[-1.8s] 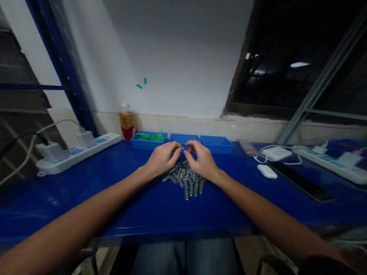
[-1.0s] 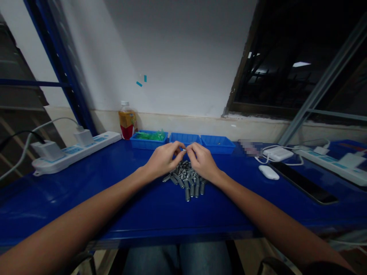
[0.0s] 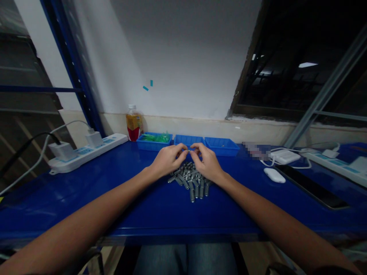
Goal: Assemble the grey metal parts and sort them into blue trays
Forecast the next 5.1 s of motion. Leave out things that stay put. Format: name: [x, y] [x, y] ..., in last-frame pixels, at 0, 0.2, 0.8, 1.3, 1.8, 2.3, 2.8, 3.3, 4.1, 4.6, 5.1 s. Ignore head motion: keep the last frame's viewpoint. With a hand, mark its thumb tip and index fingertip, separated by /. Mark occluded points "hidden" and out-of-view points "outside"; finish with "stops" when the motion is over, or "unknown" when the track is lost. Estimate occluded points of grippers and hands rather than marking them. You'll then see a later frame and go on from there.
small silver metal part: [189, 150] [188, 151] [191, 151] [188, 150] [191, 150] [193, 147] [219, 141] hidden hidden hidden hidden
small silver metal part: hidden hidden hidden hidden hidden hidden hidden [187, 158] [191, 154] [190, 153] [218, 144]
left hand: [187, 153]/[187, 153] [188, 153]/[185, 159] [188, 155]/[190, 153] [188, 151]/[184, 159] [189, 153]/[189, 150] [189, 152]/[188, 157] [184, 165]/[185, 166] [188, 158]/[186, 159] [191, 155]/[192, 155] [190, 150]/[187, 148] [174, 164]/[178, 164]
right hand: [192, 153]/[190, 151] [191, 156]/[188, 154] [193, 151]/[192, 158] [192, 153]/[189, 154] [194, 151]/[191, 155] [194, 149]/[193, 151] [219, 141]/[220, 143] [200, 150]/[198, 147] [194, 154]/[194, 160] [193, 155]/[189, 156] [219, 142]/[221, 146]

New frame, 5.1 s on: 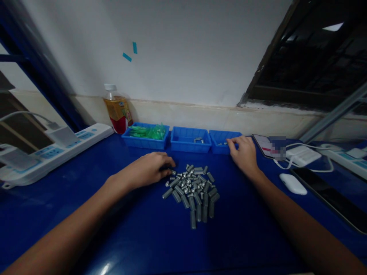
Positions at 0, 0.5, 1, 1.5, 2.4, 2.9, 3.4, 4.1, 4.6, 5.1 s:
grey metal cylinder: hidden [183, 162] [190, 166] [191, 159] [191, 140] [184, 139] stops
small silver metal part: hidden hidden hidden hidden hidden hidden [183, 167] [195, 176] [193, 174] [228, 138]
left hand: [171, 170]/[175, 169] [181, 163]/[182, 161] [189, 170]/[191, 166] [185, 164]/[188, 165] [174, 171]/[177, 168] [171, 175]/[173, 173] [183, 167]/[183, 171] [193, 180]/[195, 178] [190, 177]/[191, 179] [180, 165]/[190, 157]
right hand: [228, 140]/[229, 143] [206, 157]/[206, 156] [194, 168]/[192, 167] [196, 162]/[193, 160] [194, 141]/[194, 140] [189, 129]/[193, 138] [197, 173]/[194, 167] [198, 174]/[199, 182] [199, 180]/[192, 177] [230, 139]/[231, 141]

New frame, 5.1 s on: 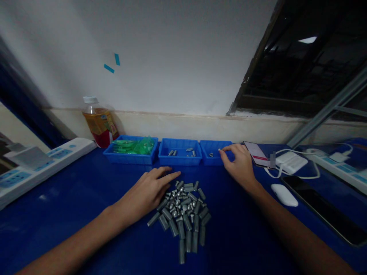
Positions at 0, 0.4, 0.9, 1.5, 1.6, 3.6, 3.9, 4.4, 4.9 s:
small silver metal part: hidden hidden [180, 183] [197, 170] [213, 154] hidden hidden hidden hidden
left hand: [169, 184]/[180, 174] [174, 183]/[176, 182] [179, 182]/[179, 184] [183, 182]/[181, 188] [180, 180]/[184, 180] unknown
right hand: [221, 152]/[223, 153] [222, 153]/[222, 155] [190, 186]/[188, 179] [199, 173]/[202, 179] [214, 156]/[214, 160] [192, 188]/[191, 188] [192, 187]/[191, 188] [199, 184]/[196, 189] [198, 180]/[196, 193]

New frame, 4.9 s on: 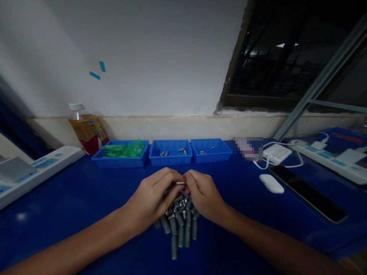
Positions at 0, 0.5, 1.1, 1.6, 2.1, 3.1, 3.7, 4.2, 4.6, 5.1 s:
grey metal cylinder: [180, 183] [177, 178] [183, 170] [204, 153] hidden hidden hidden hidden hidden hidden
small silver metal part: hidden hidden hidden hidden [162, 190] [172, 183] [171, 184] [172, 183] [177, 177] [206, 152]
left hand: [179, 187]/[183, 184] [172, 176]/[174, 180] [174, 179]/[177, 180] [163, 182]/[167, 186] [157, 191]/[164, 192] [172, 185]/[169, 182] [173, 191]/[169, 183] [172, 190]/[171, 186] [170, 187]/[170, 192] [157, 197]/[157, 197]
right hand: [185, 175]/[185, 189] [181, 182]/[180, 184] [188, 171]/[186, 170] [206, 153]/[208, 149] [187, 176]/[185, 173] [174, 188]/[173, 186] [175, 188]/[174, 186] [176, 187]/[175, 184] [182, 178]/[180, 178] [207, 152]/[208, 155]

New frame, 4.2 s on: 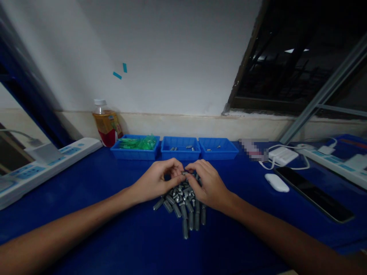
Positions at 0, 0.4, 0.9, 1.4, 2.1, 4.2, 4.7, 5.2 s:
small silver metal part: [184, 173] [188, 167] [213, 150] hidden hidden hidden hidden hidden
small silver metal part: hidden hidden [169, 186] [181, 184] [179, 187] hidden hidden hidden
left hand: [185, 177]/[183, 175] [182, 175]/[182, 181] [169, 186]/[169, 186] [181, 183]/[174, 171] [181, 196]/[182, 186] [158, 196]/[157, 192] [155, 195]/[156, 194] [164, 176]/[167, 166]
right hand: [188, 176]/[186, 173] [193, 168]/[191, 169] [214, 149]/[215, 152] [188, 184]/[184, 177] [183, 188]/[185, 190] unknown

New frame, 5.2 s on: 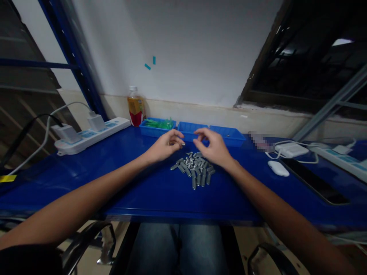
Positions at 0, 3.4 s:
right hand: [193, 142]/[192, 136] [199, 148]/[199, 150]

